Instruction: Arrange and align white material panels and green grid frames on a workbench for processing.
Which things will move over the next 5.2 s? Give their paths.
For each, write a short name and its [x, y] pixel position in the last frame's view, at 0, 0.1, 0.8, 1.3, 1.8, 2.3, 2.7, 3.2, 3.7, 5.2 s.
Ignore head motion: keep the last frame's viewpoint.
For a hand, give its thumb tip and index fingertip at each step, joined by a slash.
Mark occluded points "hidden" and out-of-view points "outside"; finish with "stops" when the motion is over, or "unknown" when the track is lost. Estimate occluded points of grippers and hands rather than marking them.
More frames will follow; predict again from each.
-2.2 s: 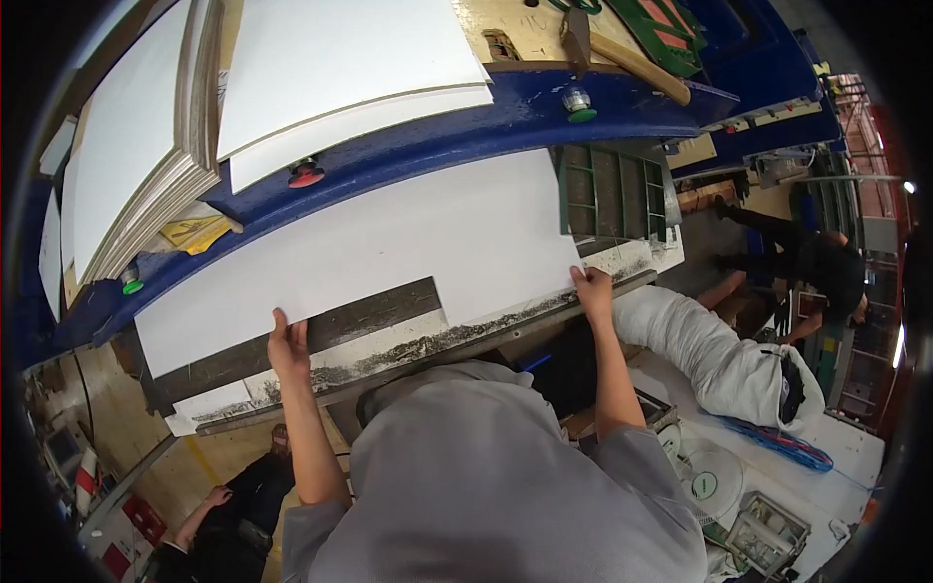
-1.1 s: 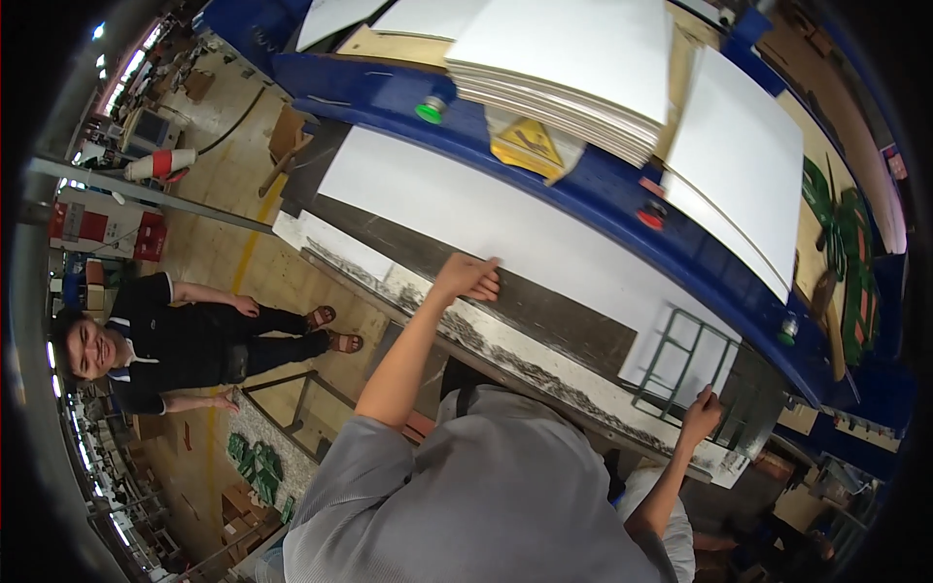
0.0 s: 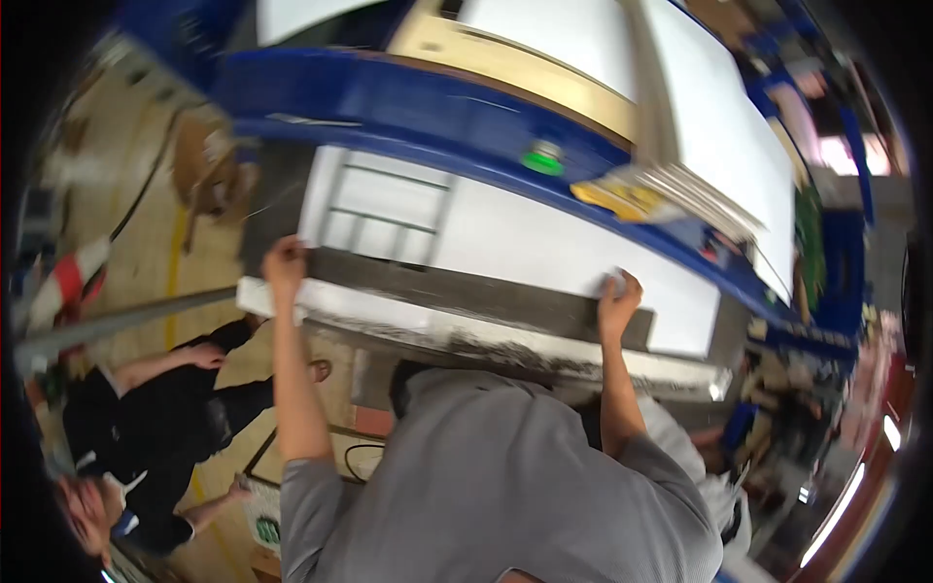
green grid cutting frame: [388, 207] [388, 207] [388, 207] [388, 207] [388, 207] [396, 199] [375, 196] [372, 194] [371, 193] [369, 179]
large notched white sheet: [532, 245] [553, 250] [610, 273] [586, 263] [547, 260] [509, 236] stops
sliding press table: [488, 299] [488, 299] [488, 299] [488, 299] [488, 299] [488, 299] [488, 299] [488, 299] [488, 299] [520, 240]
left hand: [310, 238]/[304, 229] [300, 227]/[295, 228] [279, 218]/[274, 221] [300, 218]/[292, 224] [325, 244]/[314, 227] [340, 258]/[327, 233] [339, 253]/[327, 232] [334, 252]/[323, 233] [332, 256]/[321, 235] [412, 257]/[406, 265]
right hand: [601, 277]/[612, 271] [664, 347]/[670, 355] [662, 353]/[656, 355] [664, 350]/[661, 351] [659, 353]/[664, 356] [454, 244]/[475, 195] [437, 234]/[458, 188] [432, 235]/[457, 187] [431, 239]/[456, 192] [580, 169]/[572, 184]

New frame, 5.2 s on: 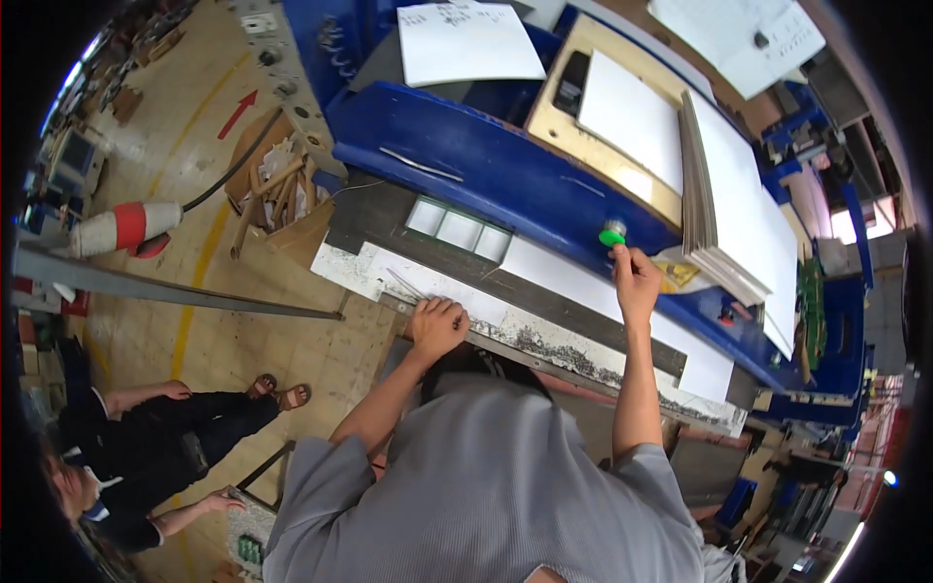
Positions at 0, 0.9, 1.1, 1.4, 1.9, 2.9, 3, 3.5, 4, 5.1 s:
green grid cutting frame: [461, 227] [461, 227] [461, 227] [461, 227] [454, 240] [399, 297] [400, 297] [428, 291] [536, 297] [539, 296]
sliding press table: [551, 306] [570, 282] [566, 283] [542, 320] [525, 376] stops
left hand: [464, 311]/[457, 317] [483, 290]/[478, 289] [482, 297]/[476, 296] [459, 328]/[452, 332] [453, 308]/[448, 282] [399, 381]/[404, 347] [400, 381]/[404, 347] [443, 350]/[423, 341] [554, 341]/[542, 324] [465, 339]/[459, 327]
right hand: [622, 244]/[613, 256] [542, 335]/[555, 322] [541, 340]/[554, 329] [519, 370]/[535, 371] [460, 324]/[470, 349] [411, 283]/[422, 246] [415, 285]/[425, 244] [425, 258]/[434, 242] [576, 311]/[595, 289] [570, 314]/[585, 287]

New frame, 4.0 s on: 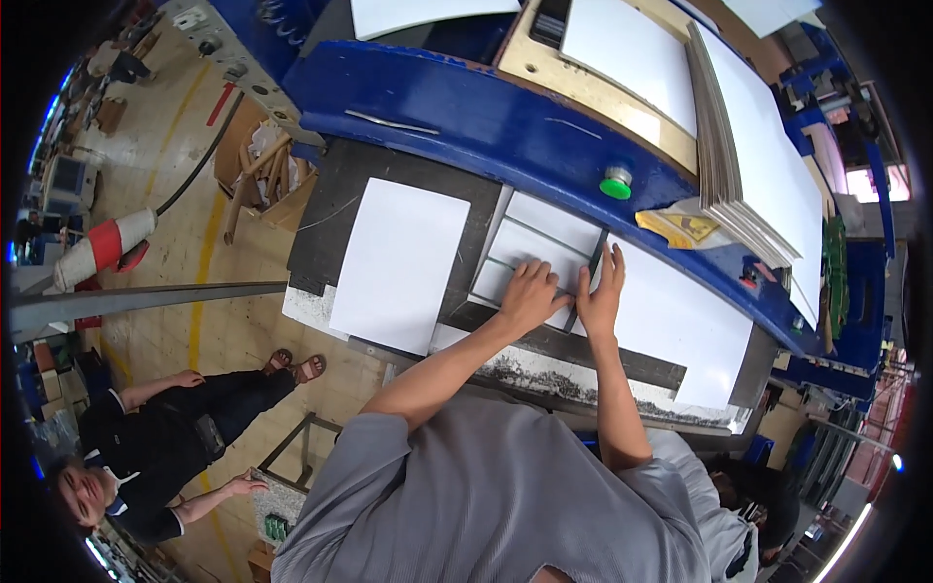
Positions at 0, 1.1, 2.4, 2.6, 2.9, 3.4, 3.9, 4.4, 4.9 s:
sliding press table: [539, 338] [539, 338] [539, 338] [539, 338] [539, 338] [561, 313] [570, 303] [570, 297] [554, 316]
left hand: [562, 302]/[550, 283] [468, 302]/[460, 289] [460, 310]/[454, 293] [460, 306]/[454, 288] [457, 309]/[451, 291] [491, 347]/[481, 345] [502, 322]/[491, 323] [504, 319]/[495, 316] [499, 333]/[488, 337]
right hand: [586, 269]/[606, 244] [581, 271]/[595, 241] [577, 276]/[593, 246] [576, 272]/[592, 242] [573, 272]/[588, 251] [587, 259]/[589, 269] [543, 363]/[556, 350] [550, 351]/[562, 343] [556, 333]/[565, 351]

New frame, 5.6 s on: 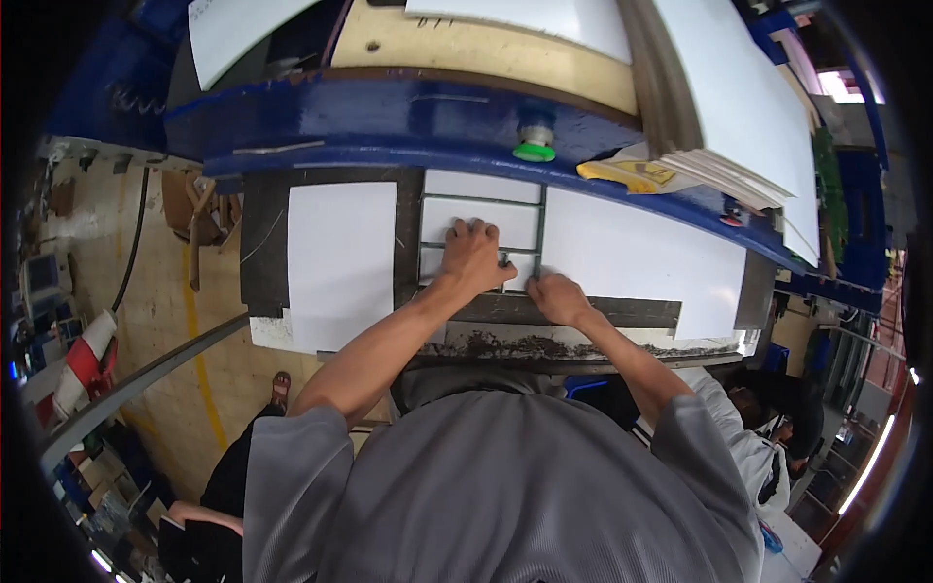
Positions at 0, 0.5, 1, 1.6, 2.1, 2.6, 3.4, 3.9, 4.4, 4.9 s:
green grid cutting frame: [483, 222] [482, 222] [465, 266] [469, 274] [468, 266] [579, 284] [608, 259] [608, 251] [590, 234] [595, 233]
rectangular white panel: hidden hidden [463, 267] [467, 271] [461, 270] [456, 267] [452, 252] [372, 259] [367, 271] [367, 271]
left hand: [504, 268]/[484, 237] [506, 268]/[481, 244] [486, 320]/[465, 291] [457, 333]/[457, 302] [461, 321]/[470, 309] [440, 346]/[427, 347] [420, 323]/[409, 318] [392, 345]/[385, 343] [538, 296]/[523, 278] [537, 287]/[522, 280]
right hand: [528, 284]/[541, 300] [526, 294]/[537, 308] [504, 340]/[526, 347] [464, 244]/[467, 192] [445, 218]/[474, 214] [566, 229]/[586, 240] [609, 281]/[618, 265] [617, 239]/[617, 234] [626, 221]/[639, 198] [626, 240]/[634, 205]

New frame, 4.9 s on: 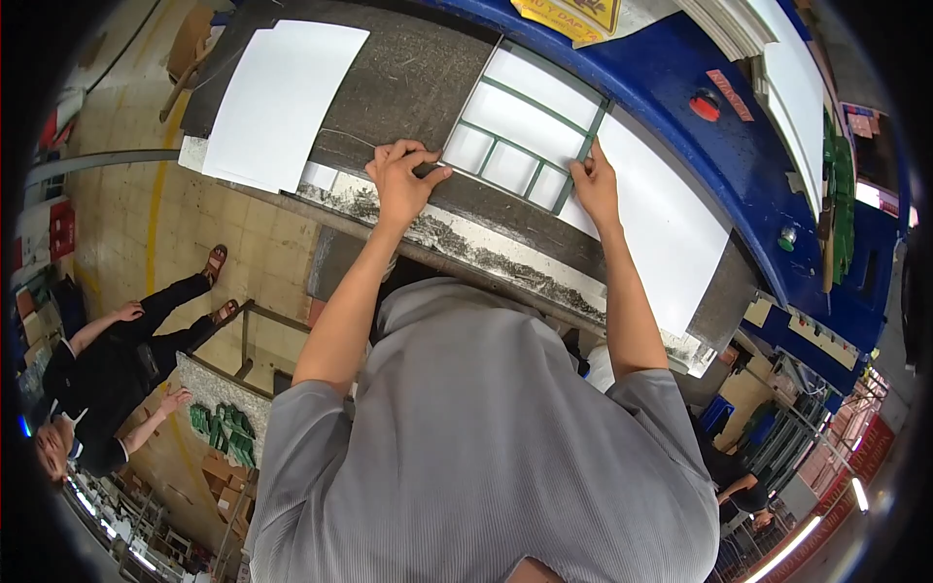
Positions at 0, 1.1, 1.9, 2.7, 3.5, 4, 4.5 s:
green grid cutting frame: [528, 125] [534, 127] [544, 118] [558, 97] [558, 97] [558, 97] [533, 110]
sliding press table: [474, 201] [474, 201] [474, 201] [534, 117] [545, 110] [500, 187] [498, 224]
left hand: [450, 173]/[437, 160] [443, 175]/[431, 160] [436, 186]/[426, 165] [486, 150]/[473, 155] [490, 147]/[481, 140] [494, 178]/[481, 174] [518, 186]/[499, 148]
right hand: [574, 165]/[594, 135] [566, 167]/[589, 136] [572, 173]/[593, 152] [777, 254]/[778, 266] [576, 215]/[591, 207] [562, 221]/[569, 241] [531, 205]/[538, 227]

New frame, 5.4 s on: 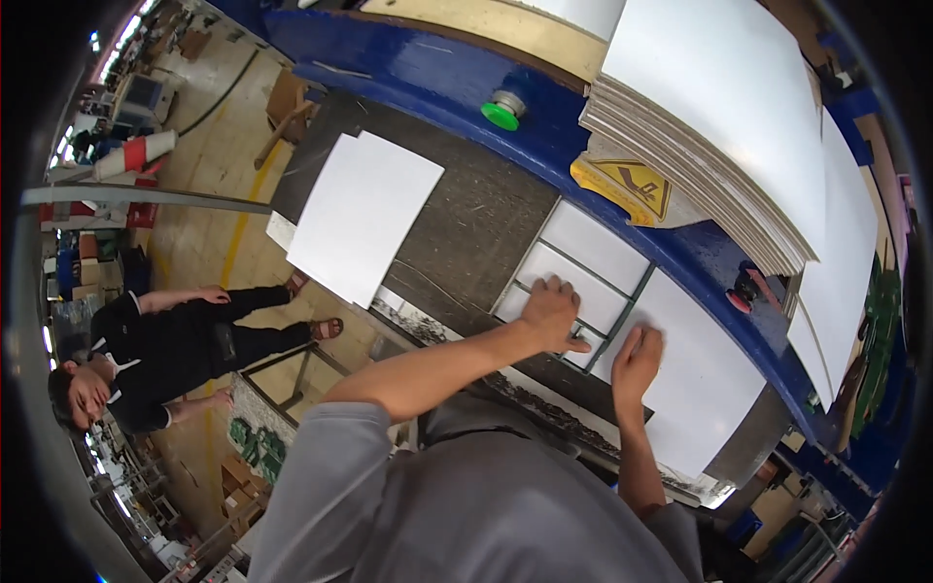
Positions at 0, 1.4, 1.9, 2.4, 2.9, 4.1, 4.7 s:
green grid cutting frame: [577, 283] [603, 293] [583, 298] [603, 300] [600, 304] [508, 348] [514, 349]
wooden-handled hammer: hidden [851, 416] [594, 429] [588, 428] [846, 423] stops
left hand: [579, 348]/[564, 300] [557, 322]/[566, 294] [559, 322]/[557, 296] [568, 317]/[555, 297] [589, 306]/[566, 300] [497, 393]/[496, 367] [502, 399]/[499, 379]
right hand: [632, 332]/[637, 331] [845, 422]/[859, 413] [587, 434]/[594, 434] [578, 426]/[584, 431] [833, 427]/[834, 433] [522, 309]/[543, 273] [525, 308]/[537, 278]

